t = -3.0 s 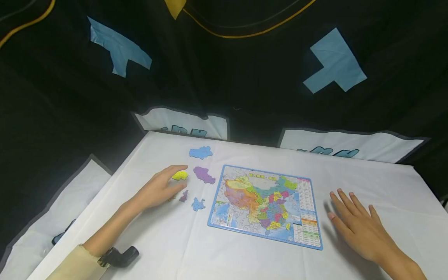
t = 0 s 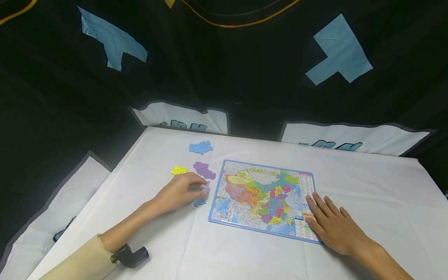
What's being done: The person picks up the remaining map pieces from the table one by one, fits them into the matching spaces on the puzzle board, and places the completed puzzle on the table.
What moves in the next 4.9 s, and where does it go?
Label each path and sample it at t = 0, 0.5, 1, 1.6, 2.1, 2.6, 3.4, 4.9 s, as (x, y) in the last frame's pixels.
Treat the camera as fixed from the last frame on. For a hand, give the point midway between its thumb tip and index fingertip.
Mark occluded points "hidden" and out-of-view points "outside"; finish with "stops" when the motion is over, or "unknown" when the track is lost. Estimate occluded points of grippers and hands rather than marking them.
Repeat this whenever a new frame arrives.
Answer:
small purple map piece: (205, 189) (237, 189) (259, 193) (268, 197) (270, 196) stops
left hand: (201, 188) (230, 189) (253, 192) (262, 196) stops

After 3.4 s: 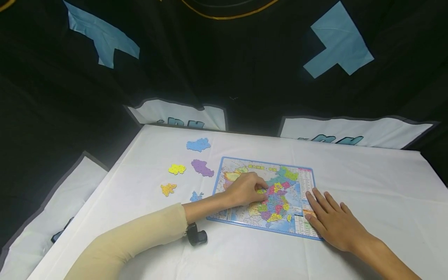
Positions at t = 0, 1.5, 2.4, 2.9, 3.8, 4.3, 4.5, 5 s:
small blue map piece: (196, 197) (196, 197) (196, 197) (196, 197) (196, 197) (202, 192) (220, 197) (242, 206)
left hand: (262, 192) (262, 191) (206, 183) (187, 196) (190, 196) (198, 193) (215, 196) (237, 206)

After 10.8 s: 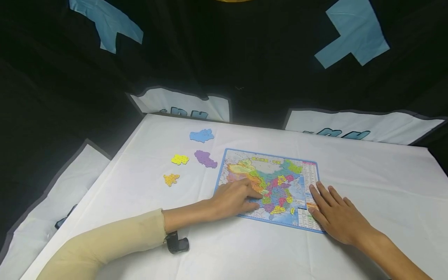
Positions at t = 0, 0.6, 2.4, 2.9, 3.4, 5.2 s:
orange map piece: (171, 180) (171, 180) (194, 173) (227, 178) (252, 188) (260, 191)
left hand: (255, 202) (222, 182) (188, 174) (221, 177) (247, 188) (254, 190)

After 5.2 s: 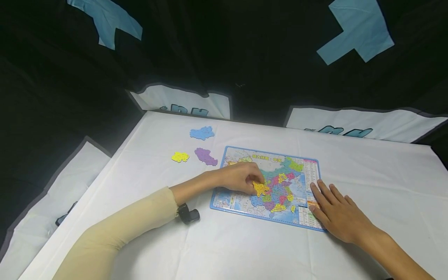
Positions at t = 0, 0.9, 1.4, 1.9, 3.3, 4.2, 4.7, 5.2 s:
large purple map piece: (205, 156) (205, 156) (205, 156) (205, 156) (205, 156) (203, 157) (224, 170) (236, 180)
left hand: (254, 189) (258, 191) (257, 192) (252, 189) (197, 155) (197, 155) (217, 167) (228, 177)

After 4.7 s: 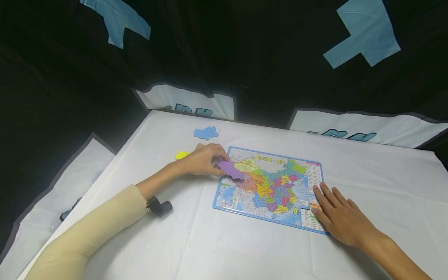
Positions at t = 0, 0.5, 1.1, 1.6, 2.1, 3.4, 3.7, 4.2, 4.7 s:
large purple map piece: (230, 170) (241, 179) stops
left hand: (221, 167) (231, 177) (232, 179) (233, 180) (233, 181) (234, 180) (234, 181) (234, 180) (192, 159)

